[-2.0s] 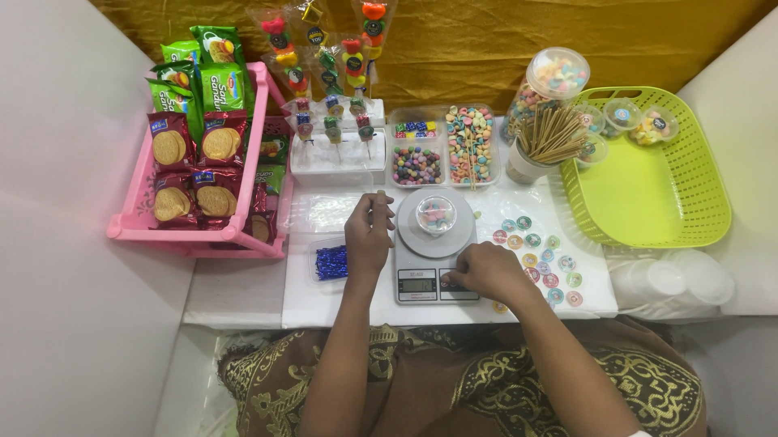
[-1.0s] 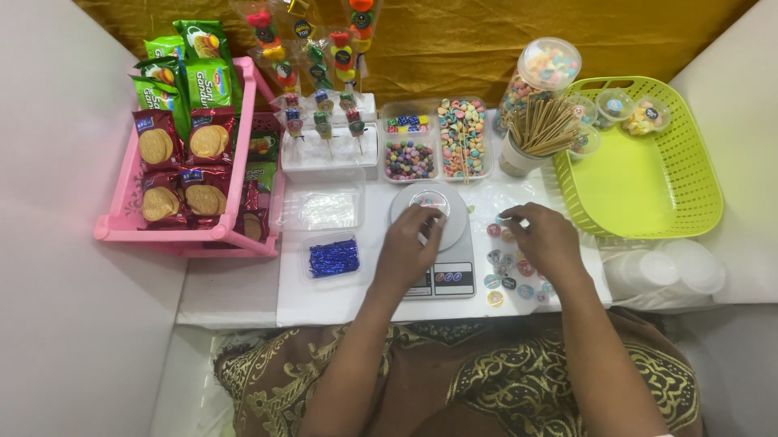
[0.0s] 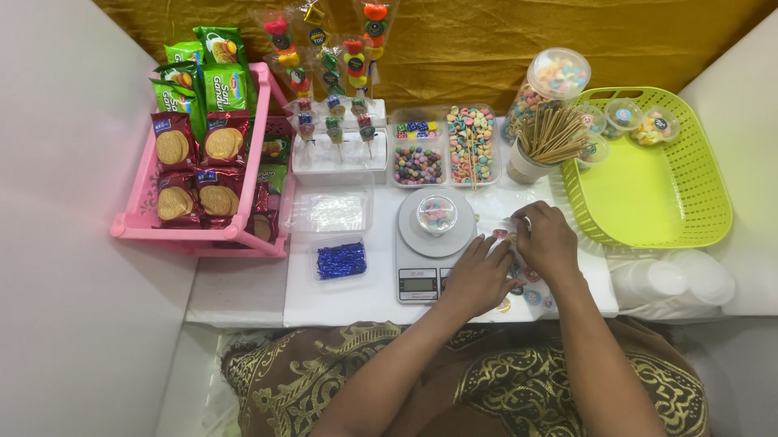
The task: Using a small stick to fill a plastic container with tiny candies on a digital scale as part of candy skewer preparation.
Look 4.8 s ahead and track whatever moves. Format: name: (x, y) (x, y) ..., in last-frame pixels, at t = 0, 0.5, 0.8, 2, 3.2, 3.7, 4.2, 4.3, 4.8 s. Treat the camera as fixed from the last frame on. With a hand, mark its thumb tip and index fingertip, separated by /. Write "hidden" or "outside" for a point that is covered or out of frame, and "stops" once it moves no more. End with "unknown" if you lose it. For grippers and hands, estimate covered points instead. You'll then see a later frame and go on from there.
round light blue sticker: (509, 222) (514, 214) (526, 202) (496, 209) (434, 211) stops
left hand: (522, 280)/(511, 254) (521, 278)/(510, 250) (522, 279)/(511, 251) (505, 264)/(507, 247) (447, 232)/(421, 198) (447, 231)/(422, 199) (447, 232)/(422, 199) (447, 230)/(423, 199) (452, 234)/(426, 203)
right hand: (522, 225)/(517, 220) (523, 218)/(521, 217) (532, 208)/(529, 205) (496, 209)/(497, 199) (437, 211)/(443, 211) (440, 211)/(443, 209) (439, 212)/(444, 209) (438, 213)/(443, 207) (433, 217)/(443, 193)

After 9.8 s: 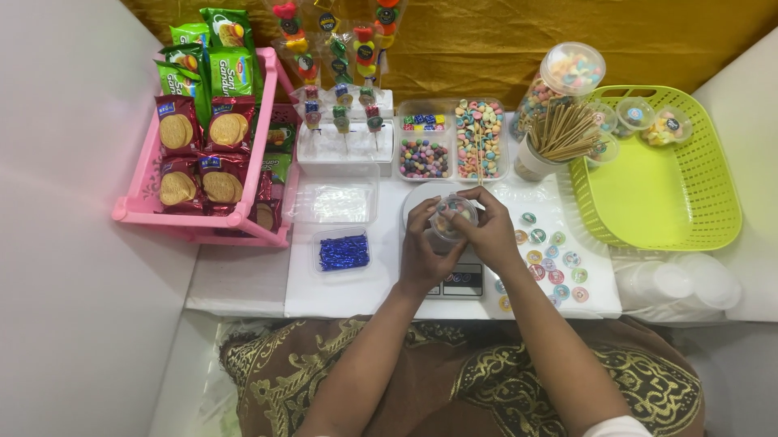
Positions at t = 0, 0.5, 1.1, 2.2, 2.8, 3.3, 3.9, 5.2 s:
small lidded clear cup of pastel candies: (453, 217) (453, 219) (466, 215) (647, 159) (633, 151) stops
round light blue sticker: (451, 216) (452, 216) (466, 212) (648, 156) (633, 149) stops
left hand: (469, 236)/(435, 207) (470, 236)/(435, 208) (470, 235)/(425, 201) (450, 228)/(431, 201) stops
right hand: (449, 217)/(454, 200) (458, 212)/(454, 204) (454, 238)/(471, 189) (634, 178)/(655, 160) (645, 181)/(629, 157) (666, 230)/(666, 219) (621, 192)/(608, 179) (673, 289)/(711, 267)

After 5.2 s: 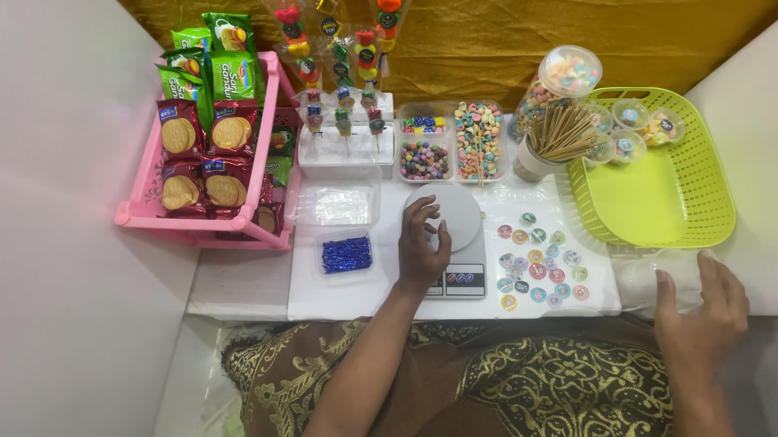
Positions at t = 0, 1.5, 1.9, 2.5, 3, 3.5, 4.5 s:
small clear plastic cup with hinged lid: hidden (442, 203) (427, 198) (425, 200) (423, 201) (411, 199) (414, 201)
pair of thin wooden sticks: (478, 155) (478, 155) (476, 154) (499, 120) (491, 112) (506, 122) (467, 159)
left hand: (444, 227)/(436, 207) (460, 220)/(426, 181) (442, 209)/(411, 181) (440, 210)/(409, 184) (438, 210)/(407, 184) (427, 209)/(392, 183) (429, 209)/(393, 183)
right hand: (667, 280)/(703, 257) (479, 219)/(490, 185) (481, 187)/(472, 179) (504, 118)/(500, 111) (493, 120)/(492, 102) (509, 123)/(509, 117) (472, 155)/(471, 150)

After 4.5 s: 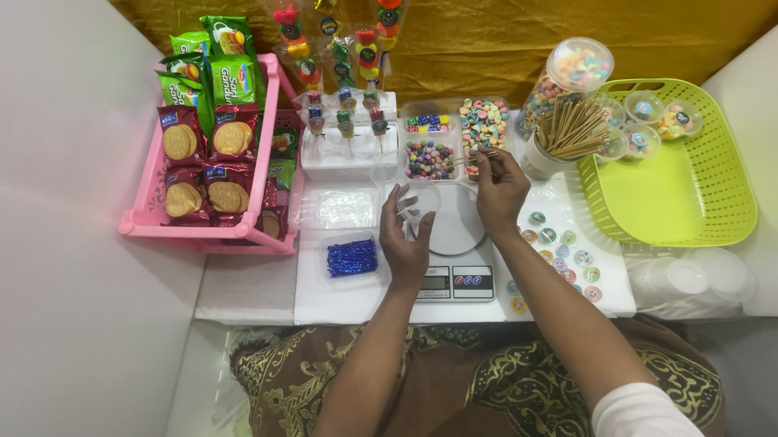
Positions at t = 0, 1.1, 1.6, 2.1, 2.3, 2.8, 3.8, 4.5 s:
pair of thin wooden sticks: (473, 159) (460, 193) (496, 153) (461, 153) (458, 152) (460, 154) (474, 191) (477, 175)
left hand: (434, 211)/(398, 185) (446, 219)/(414, 188) stops
right hand: (478, 155)/(478, 150) (472, 193)/(470, 188) (516, 148)/(517, 144) (477, 151)/(477, 147) (475, 152)/(474, 148) (477, 149)/(477, 147) (501, 182)/(502, 182) (495, 176)/(495, 172)

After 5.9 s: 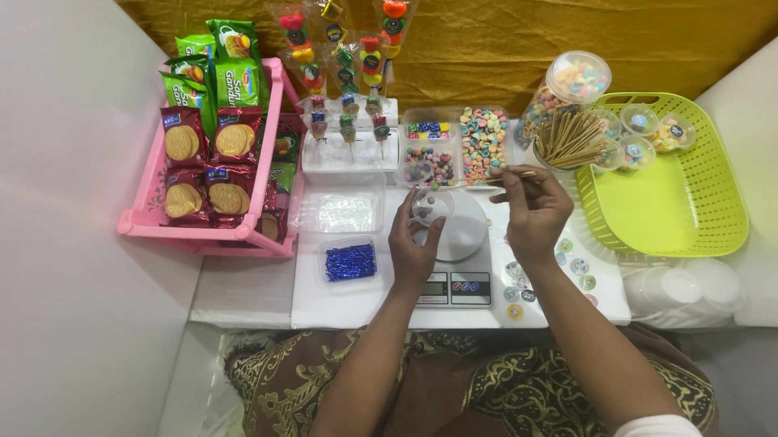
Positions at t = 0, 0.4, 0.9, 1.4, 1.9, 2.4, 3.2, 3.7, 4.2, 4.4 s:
pair of thin wooden sticks: (481, 181) (464, 189) (448, 146) (454, 146) (467, 193) (480, 157) (470, 162) (471, 196) (465, 196) (475, 163)
right hand: (508, 173)/(507, 171) (481, 182)/(481, 178) (465, 145)/(464, 140) (478, 144)/(477, 141) (485, 188)/(487, 189) (502, 155)/(503, 150) (489, 158)/(488, 154) (488, 191)/(487, 190) (480, 195)/(480, 191) (499, 160)/(499, 155)

